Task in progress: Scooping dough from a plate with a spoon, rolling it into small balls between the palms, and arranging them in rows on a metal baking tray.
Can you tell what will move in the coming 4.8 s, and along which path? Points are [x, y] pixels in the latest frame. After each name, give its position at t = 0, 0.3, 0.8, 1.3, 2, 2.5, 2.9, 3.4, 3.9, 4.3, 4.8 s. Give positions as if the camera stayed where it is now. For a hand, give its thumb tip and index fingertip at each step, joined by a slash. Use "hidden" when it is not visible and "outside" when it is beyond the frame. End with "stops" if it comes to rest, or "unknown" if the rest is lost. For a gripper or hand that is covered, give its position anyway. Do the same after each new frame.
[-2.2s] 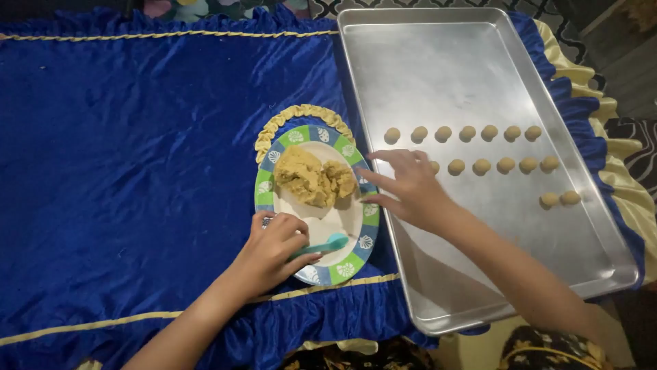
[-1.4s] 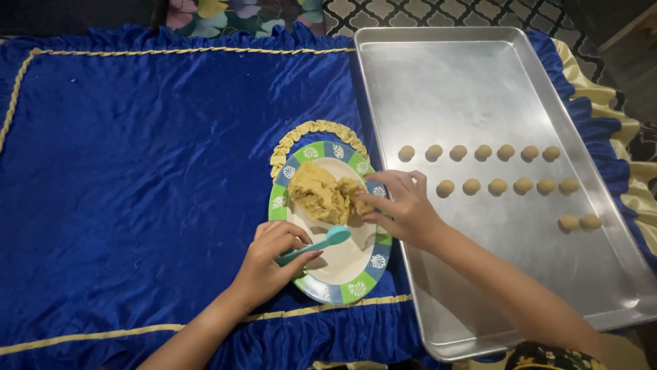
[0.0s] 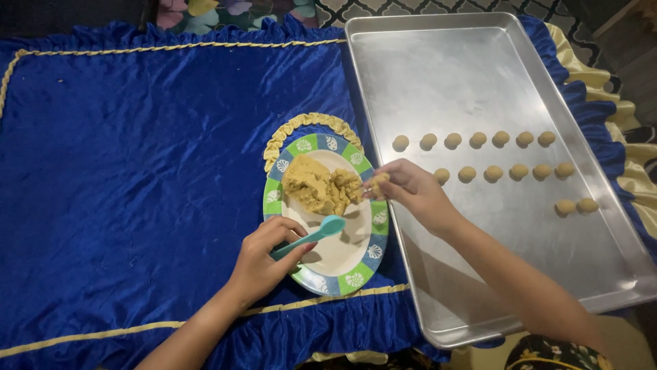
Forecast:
teal measuring spoon: [311, 236] [308, 235] [306, 234] [305, 234] [299, 232] [297, 229] [296, 227] [286, 220] [279, 215] stops
small piece of yellow dough: [377, 184] [378, 193] [385, 188] hidden hidden [351, 159] [351, 168] [357, 164] [354, 173] [348, 179] [342, 185]
left hand: [312, 245]/[305, 251] [309, 242]/[302, 248] [307, 241]/[299, 246] [307, 243]/[299, 247] [302, 239]/[293, 243] [300, 236]/[292, 240] [298, 236]/[290, 240] [289, 228]/[282, 236] [282, 224]/[276, 232] [283, 224]/[277, 232] [284, 224]/[284, 229]
right hand: [378, 185]/[371, 173] [380, 184]/[361, 178] [386, 190]/[372, 179] [372, 205]/[366, 200] [347, 181]/[340, 162] [356, 148]/[340, 147] [348, 161]/[341, 163] [344, 181]/[336, 152] [334, 195]/[335, 173] [353, 167]/[341, 166] [341, 188]/[325, 177]

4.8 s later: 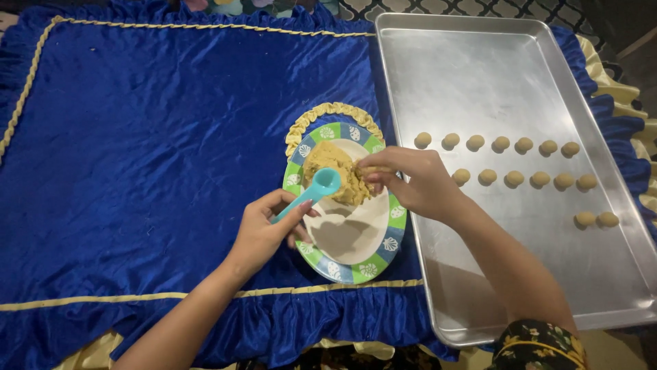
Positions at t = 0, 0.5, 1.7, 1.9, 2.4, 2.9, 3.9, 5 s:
teal measuring spoon: [307, 196] [314, 202] [324, 218] [324, 218] [327, 221] [327, 221] [329, 219] [318, 212]
small piece of yellow dough: [373, 171] [349, 188] [347, 203] [347, 201] [351, 203] [349, 208] [352, 204] [337, 195]
left hand: [310, 205]/[308, 211] [314, 208]/[314, 216] [316, 217]/[323, 228] [317, 220]/[324, 227] [319, 224]/[325, 232] [318, 222]/[325, 229] [319, 224]/[325, 231] [308, 213]/[318, 222]
right hand: [371, 174]/[357, 161] [349, 199]/[337, 178] [340, 206]/[324, 194] [335, 208]/[324, 198] [342, 215]/[328, 208] [341, 191]/[336, 194] [334, 218]/[326, 205] [337, 202]/[328, 192]

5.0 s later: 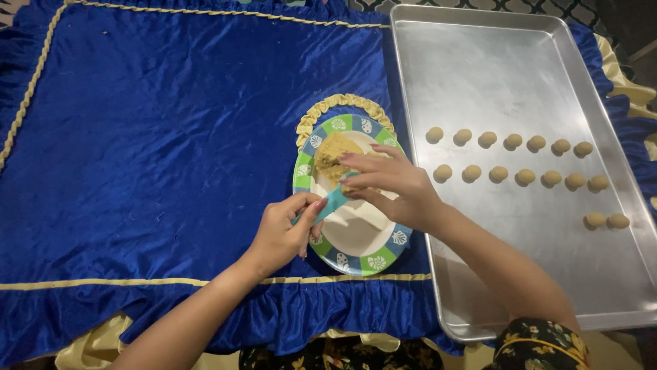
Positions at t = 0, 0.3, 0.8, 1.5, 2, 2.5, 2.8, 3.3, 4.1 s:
teal measuring spoon: [331, 203] [332, 201] [343, 210] [322, 181] [327, 180] [328, 181] [326, 181] [320, 179] [337, 219]
small piece of yellow dough: [351, 187] [363, 179] [364, 178] [365, 178] [373, 170] [374, 165] [368, 162] [359, 169] hidden
left hand: [320, 204]/[330, 213] [322, 204]/[329, 214] [331, 213]/[323, 218] [309, 197]/[312, 193] [316, 198]/[320, 189] [319, 201]/[323, 189] [317, 202]/[320, 189] [312, 192]/[321, 191] [331, 224]/[316, 221]
right hand: [350, 194]/[343, 183] [360, 175]/[355, 166] [375, 167]/[366, 165] [364, 190]/[362, 150] [359, 175]/[361, 149] [367, 164]/[364, 145] [379, 159]/[377, 137] [366, 169]/[366, 146] [385, 153]/[376, 156]

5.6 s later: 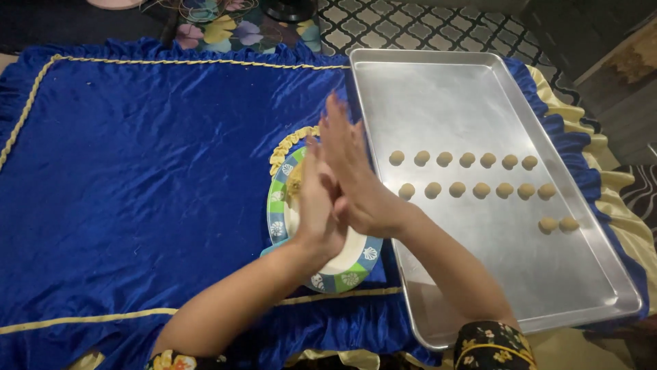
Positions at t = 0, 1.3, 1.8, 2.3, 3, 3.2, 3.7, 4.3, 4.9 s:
left hand: [311, 141]/[354, 123] [331, 152]/[358, 121] [319, 146]/[358, 123] [327, 178]/[355, 129] [359, 187]/[378, 152] [339, 153]/[367, 136] [315, 145]/[346, 119] [334, 164]/[345, 123] [304, 154]/[345, 116]
right hand: [337, 201]/[321, 121] [320, 296]/[287, 207] [326, 249]/[301, 169] [329, 249]/[307, 159] [338, 229]/[314, 154] [312, 290]/[271, 204] [316, 296]/[272, 221] [323, 241]/[308, 145] [312, 271]/[288, 196]

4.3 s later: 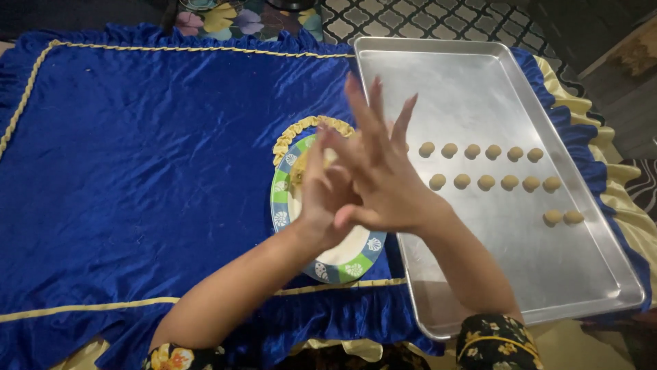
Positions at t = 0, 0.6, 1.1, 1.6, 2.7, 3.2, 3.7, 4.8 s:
left hand: [341, 156]/[352, 113] [311, 145]/[352, 106] [319, 128]/[378, 111] [321, 138]/[365, 111] [338, 133]/[385, 114] [326, 133]/[377, 111] [331, 137]/[361, 107] [277, 161]/[307, 104]
right hand: [330, 235]/[316, 136] [319, 265]/[295, 188] [338, 243]/[319, 154] [330, 216]/[316, 131] [331, 244]/[309, 163] [327, 222]/[315, 140] [330, 217]/[312, 131] [332, 218]/[309, 139]

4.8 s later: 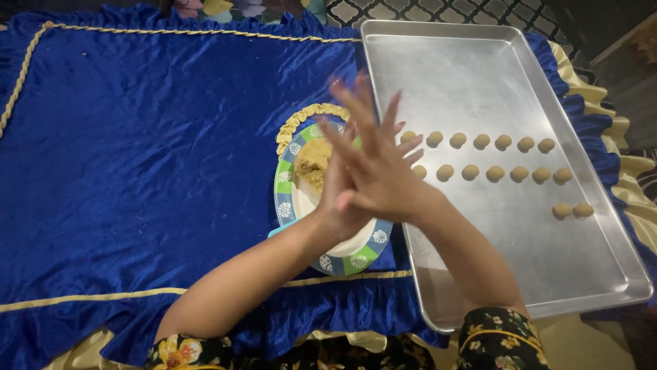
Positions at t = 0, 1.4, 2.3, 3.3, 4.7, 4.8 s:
small piece of yellow dough: hidden hidden hidden [377, 147] [372, 159] [377, 161]
left hand: [280, 152]/[312, 92] [340, 128]/[366, 98] [302, 147]/[349, 103] [387, 155]/[400, 105] [387, 165]/[404, 114] [381, 157]/[404, 109]
right hand: [338, 214]/[315, 130] [338, 202]/[321, 116] [339, 212]/[323, 130] [368, 153]/[380, 135] [368, 157]/[386, 144] [365, 158]/[388, 147]

